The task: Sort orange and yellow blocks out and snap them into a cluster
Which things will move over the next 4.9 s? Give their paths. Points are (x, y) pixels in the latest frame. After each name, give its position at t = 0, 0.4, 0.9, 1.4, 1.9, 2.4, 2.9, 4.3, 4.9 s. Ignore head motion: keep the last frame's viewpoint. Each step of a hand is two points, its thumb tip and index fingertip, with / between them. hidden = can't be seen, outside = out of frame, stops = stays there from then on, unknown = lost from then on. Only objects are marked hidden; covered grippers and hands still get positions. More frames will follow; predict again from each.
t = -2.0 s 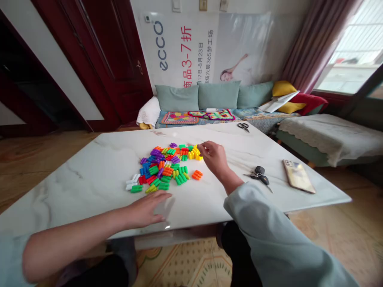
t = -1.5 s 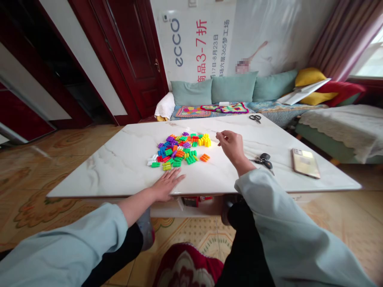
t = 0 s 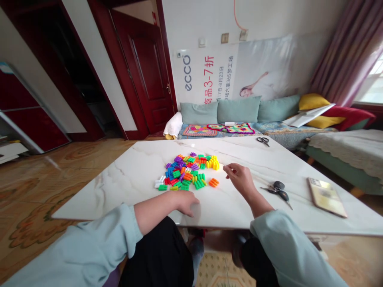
orange block: (214, 183) (214, 183) (212, 183) (212, 181) (218, 170) (216, 170) (209, 167) (206, 164) (206, 164)
green block: (200, 183) (200, 183) (200, 183) (198, 173) (198, 166) (206, 174) (202, 169) (196, 169) (196, 169)
orange block: (188, 177) (188, 177) (188, 177) (188, 177) (188, 177) (188, 177) (188, 177) (188, 172) (199, 167)
left hand: (192, 217)/(199, 204) (197, 208)/(201, 199) (196, 195)/(202, 192) (201, 176)/(204, 171) (201, 166)/(200, 164) (207, 175)/(208, 170) (203, 171)/(202, 165) (184, 174)/(189, 166) (202, 168)/(203, 168)
right hand: (225, 167)/(224, 172) (224, 172)/(223, 173) (212, 189)/(212, 177) (214, 183)/(214, 180) (218, 171)/(220, 173) (220, 170)/(219, 170) (216, 170)/(216, 174) (203, 175)/(201, 170) (201, 169)/(202, 170)

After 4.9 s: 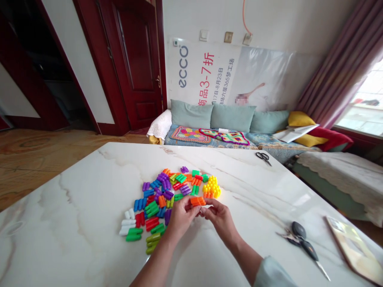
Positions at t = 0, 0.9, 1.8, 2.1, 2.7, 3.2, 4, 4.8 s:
orange block: (197, 201) (217, 202) (215, 198) stops
orange block: (162, 201) (162, 198) (175, 192) (193, 204) (178, 191) (199, 205) (207, 200) (207, 200)
purple block: hidden (169, 193) (180, 187) (199, 199) (201, 210) (176, 204) stops
left hand: (202, 205)/(202, 202) (162, 201)/(159, 189) (174, 192)/(172, 184) (191, 201)/(192, 191) (182, 193)/(176, 187) (199, 206)/(203, 201) (211, 219)/(214, 213) (207, 215)/(210, 206)
right hand: (201, 207)/(200, 204) (222, 205)/(225, 212) (208, 210)/(204, 208) (201, 208)/(200, 195) (200, 213)/(198, 208) (217, 201)/(216, 201) (226, 207)/(222, 202) (226, 207)/(221, 203)

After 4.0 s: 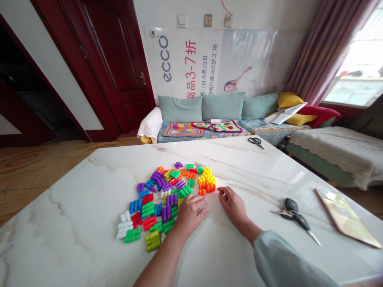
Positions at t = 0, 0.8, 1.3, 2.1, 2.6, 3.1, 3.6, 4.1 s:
left hand: (208, 209)/(210, 203) (204, 205)/(206, 196) (208, 209)/(211, 211) (207, 208)/(207, 210) (206, 208)/(209, 209) (179, 186)/(184, 183) (159, 179)/(161, 179) (180, 180)/(183, 170)
right hand: (222, 195)/(217, 191) (221, 195)/(217, 192) (207, 178)/(203, 177) (199, 190)/(198, 190) (208, 216)/(212, 219) stops

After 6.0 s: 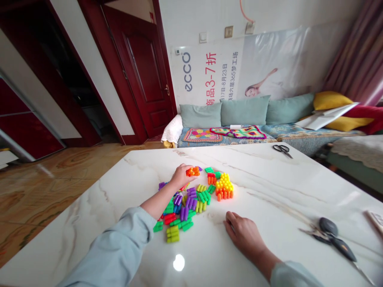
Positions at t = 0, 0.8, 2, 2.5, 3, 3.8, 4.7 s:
orange block: (193, 171) (187, 175) (207, 218) (207, 218) (207, 218) (207, 218) (213, 231)
left hand: (196, 178)/(194, 169) (191, 179)/(187, 171) (214, 185)/(216, 184) (210, 184)/(220, 174) (208, 179)/(207, 173) unknown
right hand: (227, 221)/(230, 225) (227, 220)/(230, 225) (228, 221)/(230, 225) (228, 221)/(230, 226) (228, 222)/(230, 226) (228, 221)/(230, 225) (224, 213)/(224, 212)

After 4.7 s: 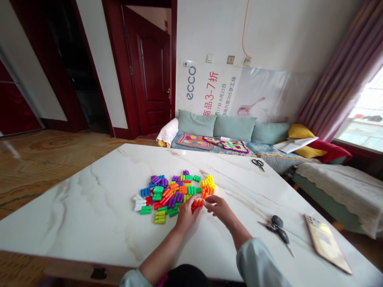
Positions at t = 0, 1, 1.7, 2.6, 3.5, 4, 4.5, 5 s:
orange block: (197, 203) (197, 208) (200, 207) (201, 206) (206, 198) (206, 197) hidden hidden
orange block: hidden hidden hidden hidden (188, 209) (189, 206) (192, 201) (194, 205)
left hand: (199, 207)/(200, 197) (192, 209)/(197, 207) (197, 211)/(202, 205) (199, 209)/(202, 204) (187, 210)/(189, 201) (189, 205)/(191, 202) (192, 203)/(192, 198) (194, 206)/(198, 199)
right hand: (205, 203)/(205, 203) (218, 197)/(215, 193) (201, 211)/(199, 208) (200, 210)/(199, 206) (213, 205)/(213, 203) (208, 209)/(208, 204) (195, 213)/(193, 201) (198, 207)/(198, 206)

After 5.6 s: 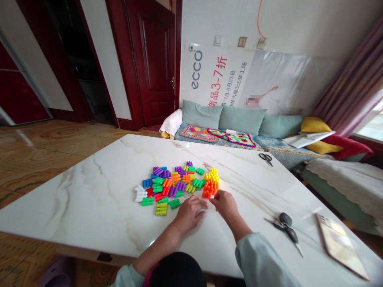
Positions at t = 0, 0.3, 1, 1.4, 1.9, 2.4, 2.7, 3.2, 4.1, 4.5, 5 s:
orange block: (167, 187) (167, 187) (168, 185) (169, 183) (179, 192) (195, 196) (197, 199) (192, 204) (216, 200) (215, 193) (214, 191)
left hand: (204, 212)/(211, 208) (204, 212)/(212, 205) (173, 191)/(172, 177) (176, 190)/(176, 178) (181, 188)/(185, 184) (192, 196)/(194, 193) (193, 196)/(193, 197) (191, 195)/(189, 194) (187, 192)/(187, 191) (188, 193)/(188, 192) (178, 187)/(184, 178)
right hand: (213, 201)/(213, 201) (209, 206)/(204, 202) (207, 207)/(204, 198) (205, 210)/(203, 200) (204, 209)/(201, 201) (197, 200)/(195, 191) (196, 204)/(195, 188) (195, 201)/(192, 202) (220, 201)/(215, 198) (222, 196)/(218, 193) (213, 192)/(210, 187)

